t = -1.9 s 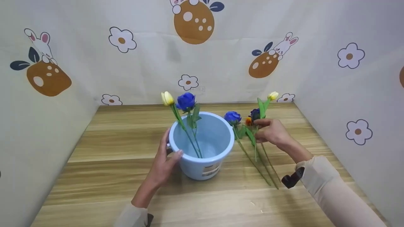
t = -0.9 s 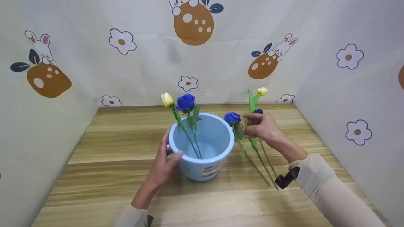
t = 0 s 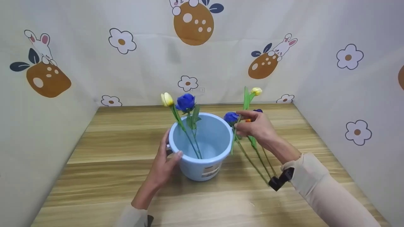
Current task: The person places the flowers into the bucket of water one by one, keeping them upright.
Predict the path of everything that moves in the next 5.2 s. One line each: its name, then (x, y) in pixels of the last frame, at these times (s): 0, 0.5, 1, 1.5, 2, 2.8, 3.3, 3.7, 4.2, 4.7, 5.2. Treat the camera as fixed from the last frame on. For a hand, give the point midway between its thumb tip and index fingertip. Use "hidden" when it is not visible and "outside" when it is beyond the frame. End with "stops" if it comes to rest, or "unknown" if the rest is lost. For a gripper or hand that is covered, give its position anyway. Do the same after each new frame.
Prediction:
pale yellow tulip: (246, 109) (244, 105) (233, 102) (218, 103) (210, 107) (203, 113) (202, 114) (203, 117) stops
right hand: (233, 122) (230, 118) (221, 119) (208, 124) (202, 127) (198, 133) (197, 137) (196, 142) (196, 145) (202, 134) (219, 121)

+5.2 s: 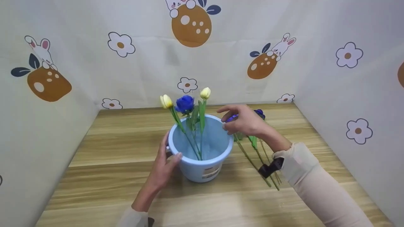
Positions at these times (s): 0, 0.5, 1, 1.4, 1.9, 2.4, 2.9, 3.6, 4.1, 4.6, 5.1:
dark blue and teal rose: (259, 116) (259, 116) (259, 116) (259, 116) (259, 116) (259, 116) (264, 134) (263, 134) (260, 136) (259, 135) (254, 129)
right hand: (218, 123) (240, 123) (256, 127) (258, 135) (261, 141) (258, 146) (261, 149) (262, 145) (258, 147) (255, 143) (250, 136)

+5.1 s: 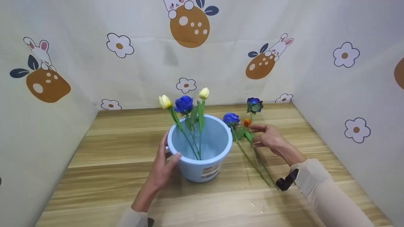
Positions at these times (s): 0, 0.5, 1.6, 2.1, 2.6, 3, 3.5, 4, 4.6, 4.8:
dark blue and teal rose: (251, 126) (250, 116) (234, 103) (228, 97) (230, 90) (228, 90) (208, 94) (196, 100) (175, 106) (173, 108)
right hand: (249, 136) (244, 125) (226, 112) (219, 110) (221, 105) (219, 109) (202, 120) (192, 126) (180, 137) (178, 139)

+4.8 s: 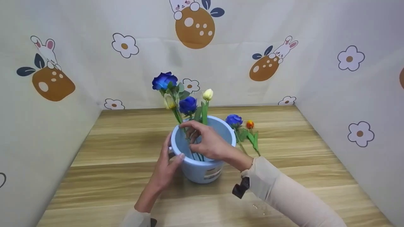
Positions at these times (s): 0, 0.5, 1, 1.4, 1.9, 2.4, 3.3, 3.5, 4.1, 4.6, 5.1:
dark blue and teal rose: (177, 108) (173, 117) (169, 125) (170, 128) (173, 129) stops
right hand: (182, 139) (180, 143) (179, 149) (180, 152) (191, 146) (229, 120) (255, 139) (256, 145) (258, 156) stops

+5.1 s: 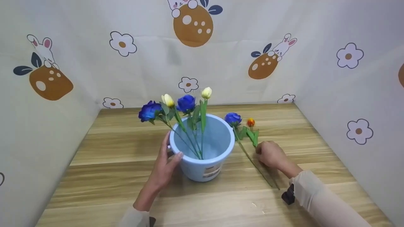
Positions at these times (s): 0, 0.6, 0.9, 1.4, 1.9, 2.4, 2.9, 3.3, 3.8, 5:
orange tulip: (256, 148) (258, 149) (260, 147) (258, 136) (254, 126) (248, 119) (243, 114) (239, 110) (230, 110) (213, 114)
right hand: (257, 158) (255, 156) (257, 152) (253, 142) (248, 130) (243, 122) (238, 116) (232, 116) (223, 119) (207, 130)

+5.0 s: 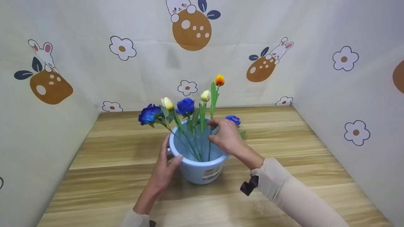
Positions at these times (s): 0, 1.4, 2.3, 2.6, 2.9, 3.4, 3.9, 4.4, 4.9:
orange tulip: (212, 117) (210, 125) stops
right hand: (206, 133) (202, 144) (225, 119) (233, 121) (238, 125) (241, 137) (242, 148) (236, 152) (238, 156)

